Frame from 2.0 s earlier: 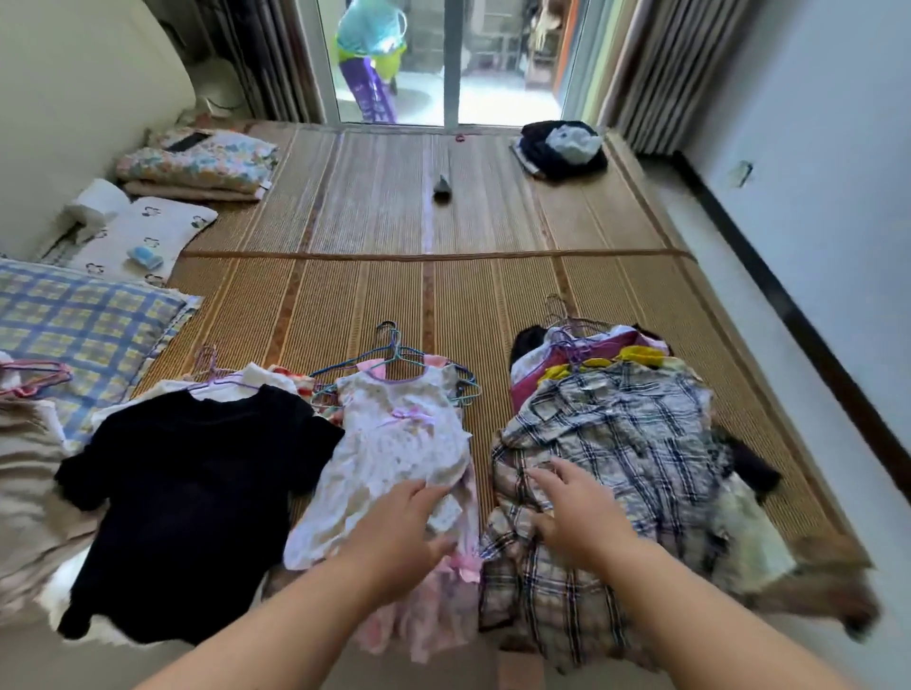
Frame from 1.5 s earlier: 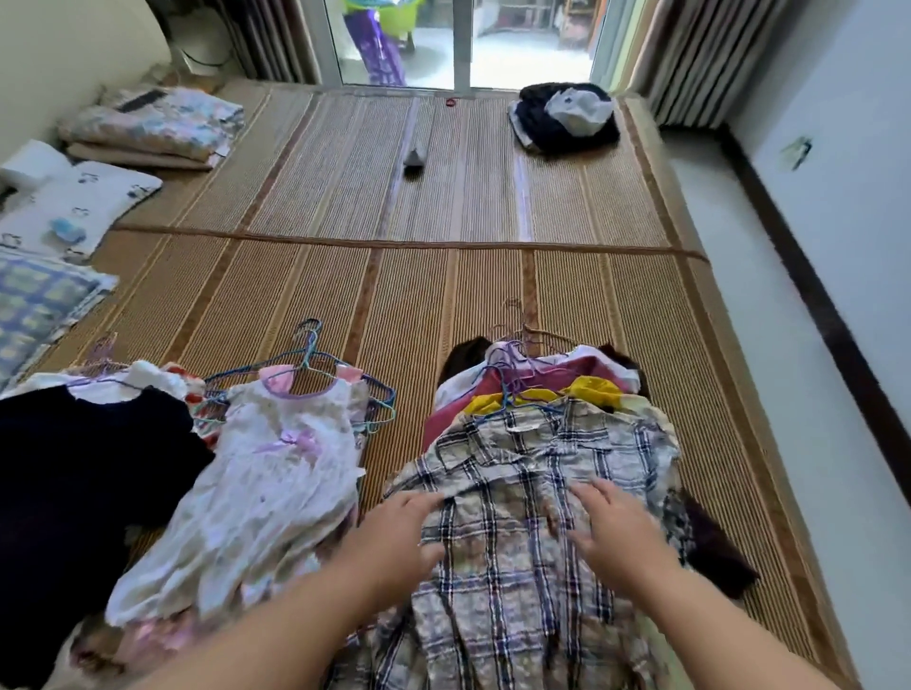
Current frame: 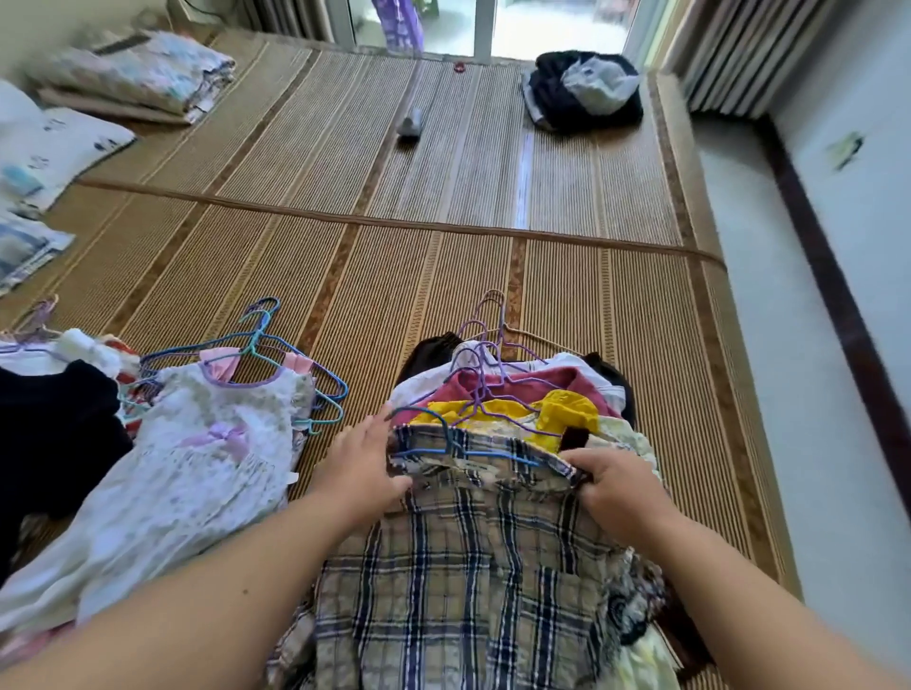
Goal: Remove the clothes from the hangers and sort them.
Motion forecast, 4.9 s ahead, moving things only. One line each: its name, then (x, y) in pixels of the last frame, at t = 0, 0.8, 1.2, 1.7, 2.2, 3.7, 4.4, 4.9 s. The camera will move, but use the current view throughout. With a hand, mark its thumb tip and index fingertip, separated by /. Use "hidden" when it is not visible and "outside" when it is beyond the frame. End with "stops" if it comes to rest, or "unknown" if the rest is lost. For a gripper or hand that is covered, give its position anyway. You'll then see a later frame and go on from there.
plaid shirt on blue hanger: (477, 583) outside outside outside outside (676, 263) (709, 274) (709, 274)

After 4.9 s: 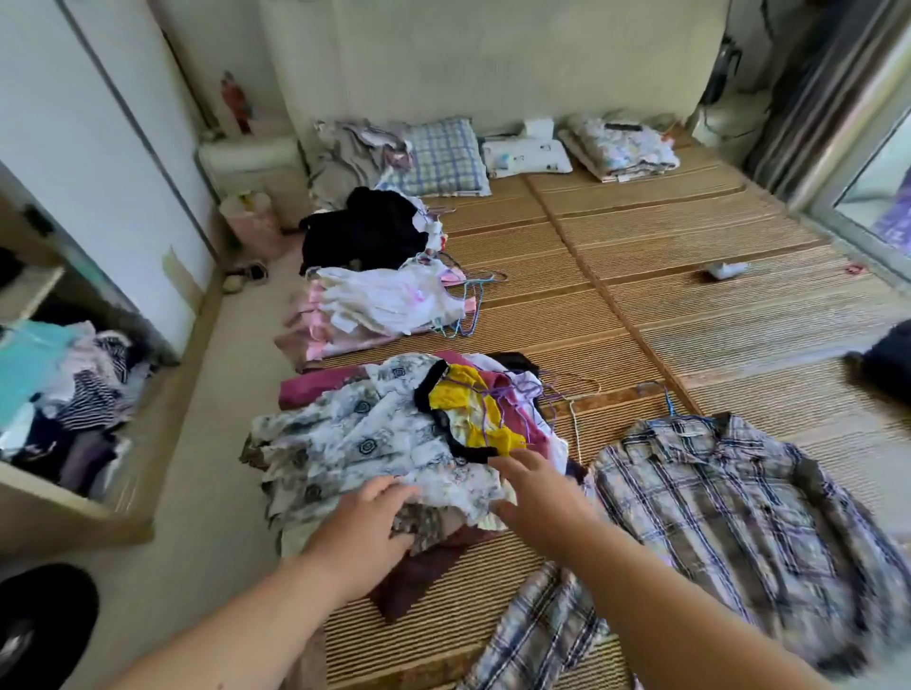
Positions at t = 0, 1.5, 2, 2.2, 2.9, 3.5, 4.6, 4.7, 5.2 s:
floral blouse with black collar: (363, 441) (400, 461) (294, 355) (185, 320) (29, 280) (106, 173) (338, 208) (345, 215) (357, 217)
left hand: (412, 527)/(418, 478) (406, 420)/(428, 398) (302, 199)/(309, 209) (188, 122)/(151, 129) outside (94, 50)/(100, 55) (365, 149)/(364, 156) (373, 158)/(372, 164) (378, 168)/(393, 166)
right hand: (491, 499)/(486, 450) (460, 430)/(454, 436) (390, 276)/(373, 276) (296, 166)/(300, 171) (108, 122)/(124, 131) (187, 103)/(182, 109) (381, 177)/(376, 176) (388, 183)/(384, 184) (386, 179)/(406, 177)

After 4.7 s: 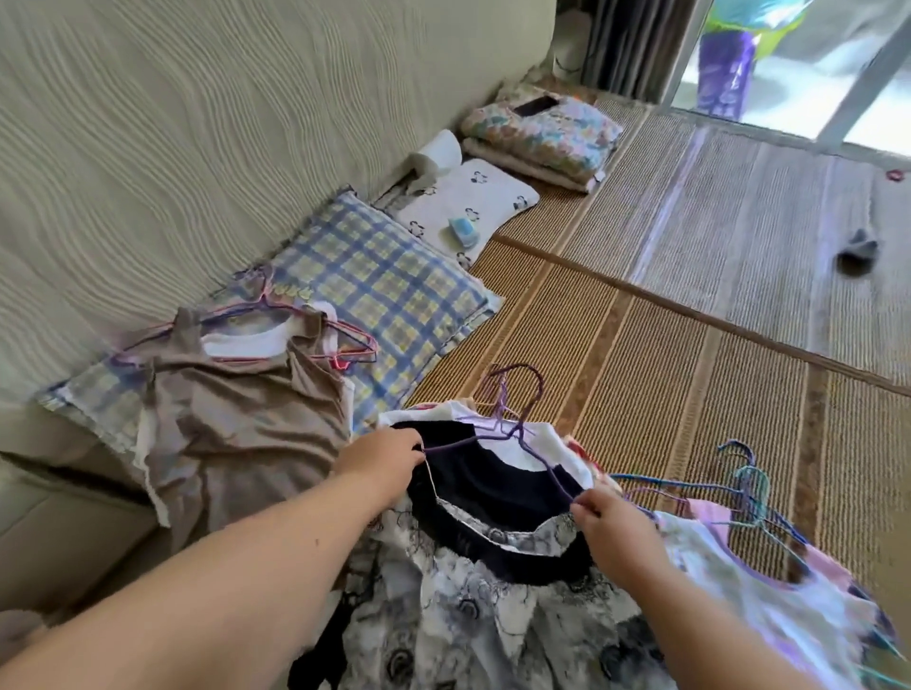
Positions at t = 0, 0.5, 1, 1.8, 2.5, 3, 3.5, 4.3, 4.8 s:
floral blouse with black collar: (484, 633) (358, 505) stops
left hand: (421, 443)/(417, 454) (551, 504)/(546, 452) outside outside outside outside unknown
right hand: (572, 502)/(567, 514) (662, 543)/(672, 488) outside outside outside outside unknown

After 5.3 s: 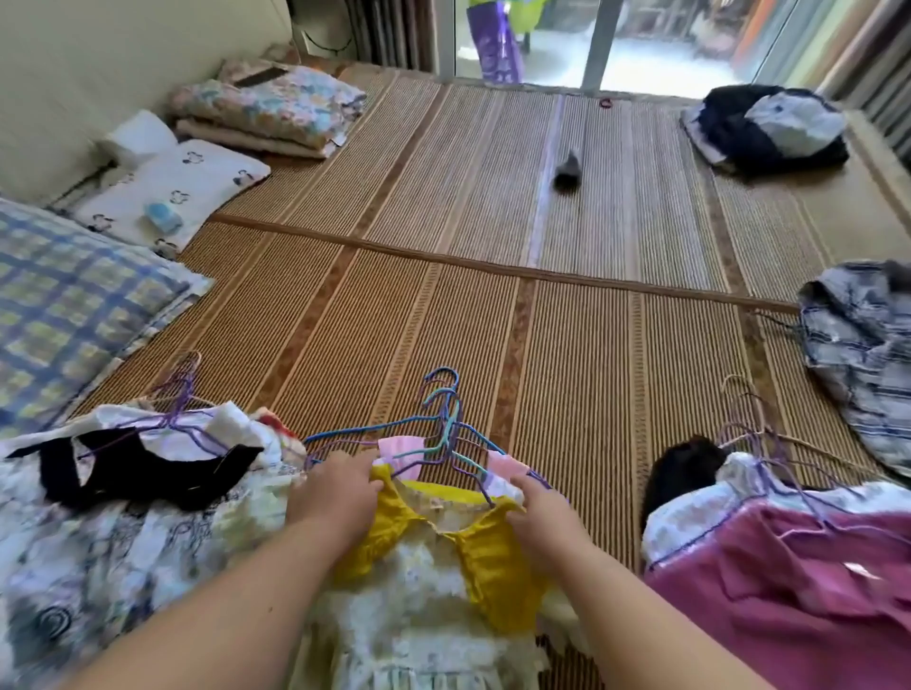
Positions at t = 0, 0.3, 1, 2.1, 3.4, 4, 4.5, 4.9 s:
pale dress with yellow collar: (434, 619) (490, 679) stops
magenta collared shirt: (797, 605) (797, 605) (797, 605) outside hidden hidden hidden hidden
left hand: (382, 477)/(380, 455) (516, 557)/(513, 491) outside/(895, 611) (870, 689)/(855, 670) unknown
right hand: (514, 509)/(504, 478) (608, 565)/(609, 503) outside outside unknown

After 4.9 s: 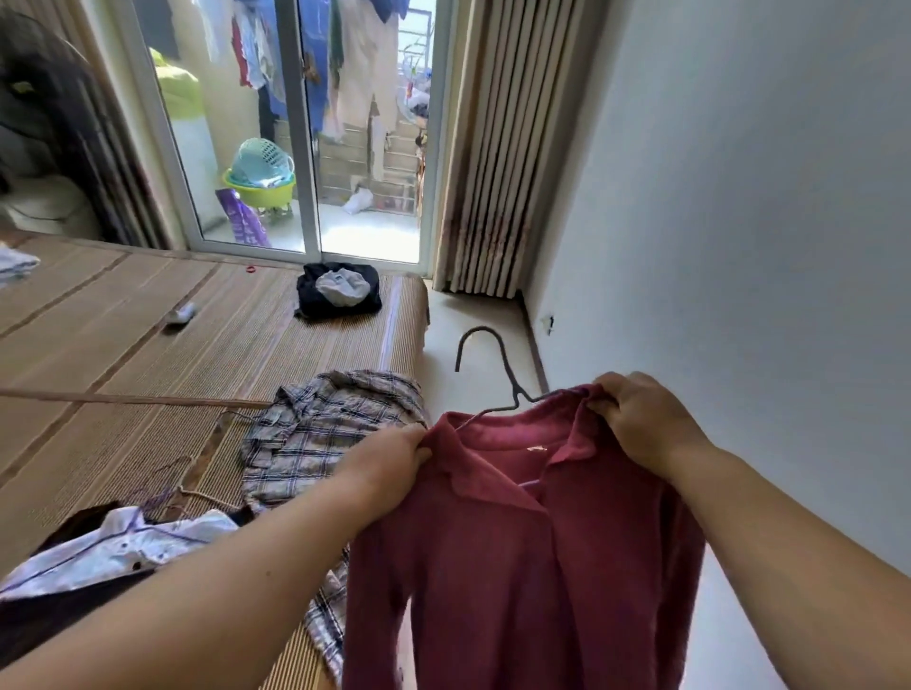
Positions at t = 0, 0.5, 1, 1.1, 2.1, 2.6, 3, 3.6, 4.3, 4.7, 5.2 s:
magenta collared shirt: (520, 576) (408, 444) (350, 421) (341, 429) (359, 452) stops
brown shorts with striped side: (57, 619) (57, 619) (57, 619) (57, 619) (57, 619) (57, 619) (40, 683) (49, 569) (317, 369) (456, 298) (448, 262)
left hand: (428, 446)/(428, 444) (321, 373)/(321, 372) (273, 386)/(272, 390) (266, 396)/(263, 400) (244, 510)/(214, 503) (128, 669)/(88, 647) outside/(105, 688) outside (236, 328)/(251, 324) (410, 273)/(421, 267) (410, 258)/(413, 252)
right hand: (589, 394)/(584, 397) (409, 285)/(409, 284) (321, 316)/(318, 316) (311, 329)/(309, 331) (260, 479)/(225, 473) (180, 570)/(192, 542) (191, 542)/(186, 551) (142, 459)/(130, 466) (325, 280)/(317, 279) (437, 251)/(428, 242) (435, 214)/(432, 217)

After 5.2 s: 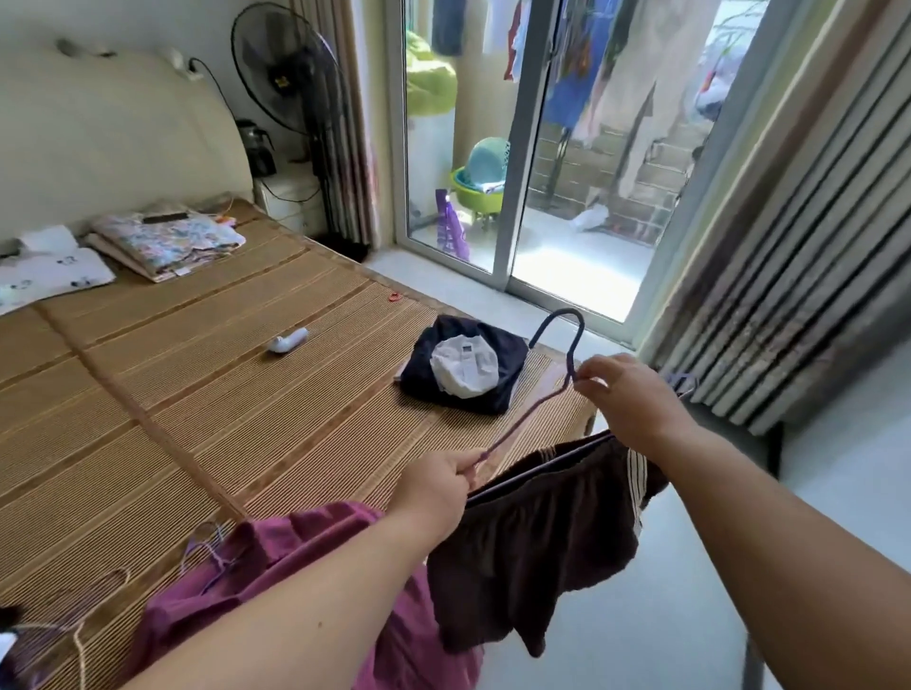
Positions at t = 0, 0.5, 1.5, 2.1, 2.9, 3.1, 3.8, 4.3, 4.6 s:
brown shorts with striped side: (541, 541) (486, 468) (409, 477) (409, 477) hidden hidden hidden hidden hidden
left hand: (467, 471)/(487, 449) (416, 426)/(424, 427) (318, 449)/(283, 427) outside outside outside outside outside outside
right hand: (576, 378)/(571, 378) (477, 365)/(475, 367) (338, 432)/(302, 408) outside outside outside outside/(31, 670) outside outside

